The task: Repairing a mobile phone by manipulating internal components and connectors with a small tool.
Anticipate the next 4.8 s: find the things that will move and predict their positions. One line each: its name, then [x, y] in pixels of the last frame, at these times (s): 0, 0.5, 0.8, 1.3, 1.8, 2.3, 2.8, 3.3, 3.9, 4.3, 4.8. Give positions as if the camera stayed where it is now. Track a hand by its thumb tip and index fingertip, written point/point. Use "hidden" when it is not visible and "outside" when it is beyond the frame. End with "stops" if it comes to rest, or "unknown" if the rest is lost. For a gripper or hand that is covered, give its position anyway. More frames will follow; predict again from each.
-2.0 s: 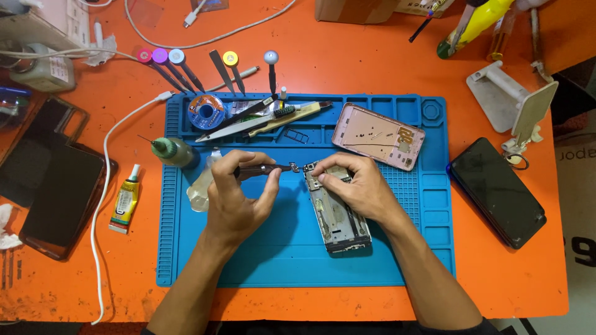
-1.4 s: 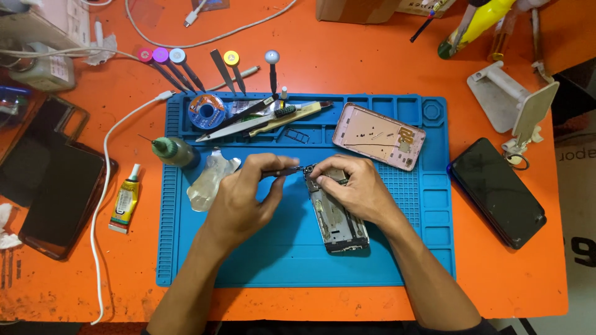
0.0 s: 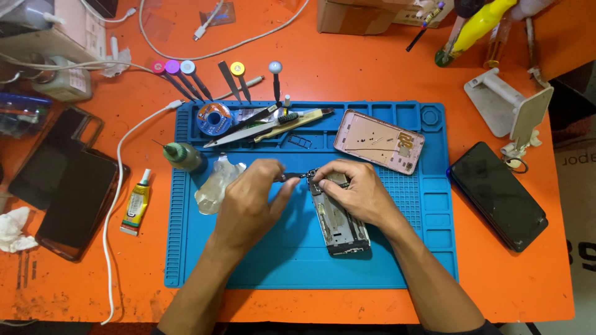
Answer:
metal tweezers: [289, 176] [286, 176] [275, 162] [317, 124] [314, 127] [276, 151] [279, 154] [278, 154] [279, 157] [278, 157] [274, 156]
opened phone chassis: [340, 213] [338, 214] [342, 211] [339, 221] [344, 216] [336, 202] stops
small black phone component with flex connector: [306, 175] [300, 173] [302, 164] [349, 132] [349, 139] [311, 165] [319, 166] [315, 162] stops
left hand: [294, 179]/[282, 177] [288, 180]/[282, 180] [285, 166]/[271, 150] [331, 132]/[322, 109] [323, 134]/[304, 104] [279, 147]/[251, 124] [283, 152]/[254, 128] [284, 156]/[251, 131] [289, 158]/[258, 134] [288, 159]/[255, 135] [284, 158]/[249, 133]
right hand: [323, 185]/[316, 183] [324, 185]/[316, 183] [326, 182]/[318, 180] [321, 196]/[312, 192] [329, 189]/[322, 187] [327, 176]/[324, 169] [327, 173]/[327, 170] [327, 172]/[329, 167] [325, 173]/[325, 168] [326, 172]/[327, 167] [326, 177]/[325, 158]

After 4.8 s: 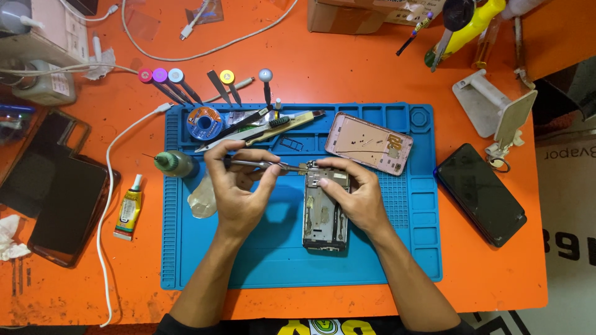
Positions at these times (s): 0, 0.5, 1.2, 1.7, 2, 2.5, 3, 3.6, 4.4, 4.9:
metal tweezers: [265, 166] [275, 174] [287, 176] [303, 177] hidden hidden hidden [310, 134] [273, 149] [272, 159]
opened phone chassis: [326, 207] [325, 216] [330, 219] [328, 219] [329, 219] [330, 220] [331, 220] [330, 222] [328, 213] [329, 209]
small black phone component with flex connector: [304, 168] [305, 174] [318, 174] hidden hidden hidden hidden [341, 144] [310, 161] [316, 173]
left hand: [275, 167]/[240, 144] [294, 171]/[269, 150] [304, 172]/[287, 153] [316, 179]/[308, 159] [313, 184]/[320, 173] [325, 174]/[317, 167] [317, 182]/[320, 173] [319, 139]/[310, 118] [282, 153]/[253, 126] [276, 164]/[250, 138]
right hand: [317, 183]/[316, 165] [318, 194]/[320, 162] [317, 199]/[316, 162] [320, 201]/[319, 160] [318, 201]/[319, 156] [319, 202]/[318, 154] [317, 200]/[317, 154] [317, 206]/[314, 171] [321, 190]/[313, 184] [324, 178]/[318, 173]

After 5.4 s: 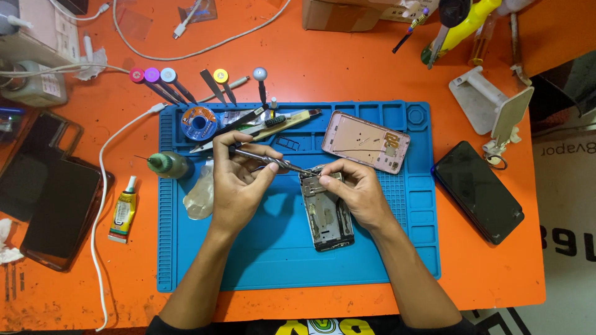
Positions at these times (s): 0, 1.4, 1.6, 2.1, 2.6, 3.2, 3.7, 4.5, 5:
metal tweezers: [268, 159] [268, 162] [269, 162] [271, 163] [263, 161] [267, 169] [273, 174] [274, 175] [292, 179]
opened phone chassis: [327, 209] [329, 211] [328, 211] [330, 210] [328, 214] [314, 207] stops
left hand: [274, 166]/[247, 138] [274, 167]/[246, 141] [275, 168]/[247, 142] [280, 171]/[253, 148] [270, 165]/[242, 142] [285, 172]/[264, 150] [288, 173]/[278, 161] [286, 175]/[278, 161] [298, 180]/[295, 168]
right hand: [321, 178]/[320, 176] [321, 177]/[321, 175] [322, 177]/[321, 174] [320, 175]/[320, 171] [320, 173]/[318, 171] [304, 200]/[305, 200] stops

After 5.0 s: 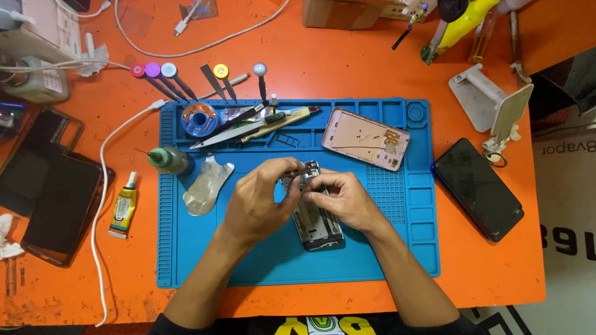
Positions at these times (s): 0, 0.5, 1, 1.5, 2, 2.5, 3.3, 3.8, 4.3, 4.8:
metal tweezers: [292, 174] [261, 154] [263, 160] [264, 159] [264, 157] [259, 154] stops
left hand: [297, 175]/[294, 162] [270, 151]/[242, 132] [274, 160]/[248, 137] [276, 162]/[252, 138] [276, 158]/[254, 136] [270, 153]/[242, 132] [274, 156]/[245, 134] [269, 158]/[240, 135] [270, 157]/[240, 136] [266, 155]/[235, 136]
right hand: [305, 197]/[304, 198] [310, 189]/[306, 187] [333, 161]/[330, 159] [331, 162]/[327, 160] [329, 162]/[326, 160] [315, 171]/[313, 169] [312, 174]/[311, 170] [318, 165]/[313, 167] [318, 168]/[317, 166] [318, 169]/[319, 165]

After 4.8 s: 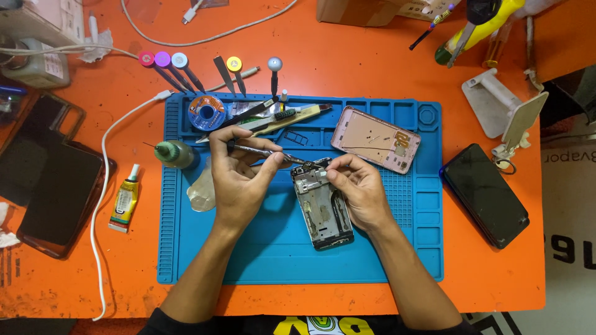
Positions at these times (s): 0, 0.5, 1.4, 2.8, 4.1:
metal tweezers: [268, 154] [272, 156] [273, 157] [276, 167] hidden
left hand: [278, 154]/[246, 133] [283, 159]/[253, 138] [282, 161]/[254, 138] [290, 166]/[264, 145] [313, 192]/[302, 190]

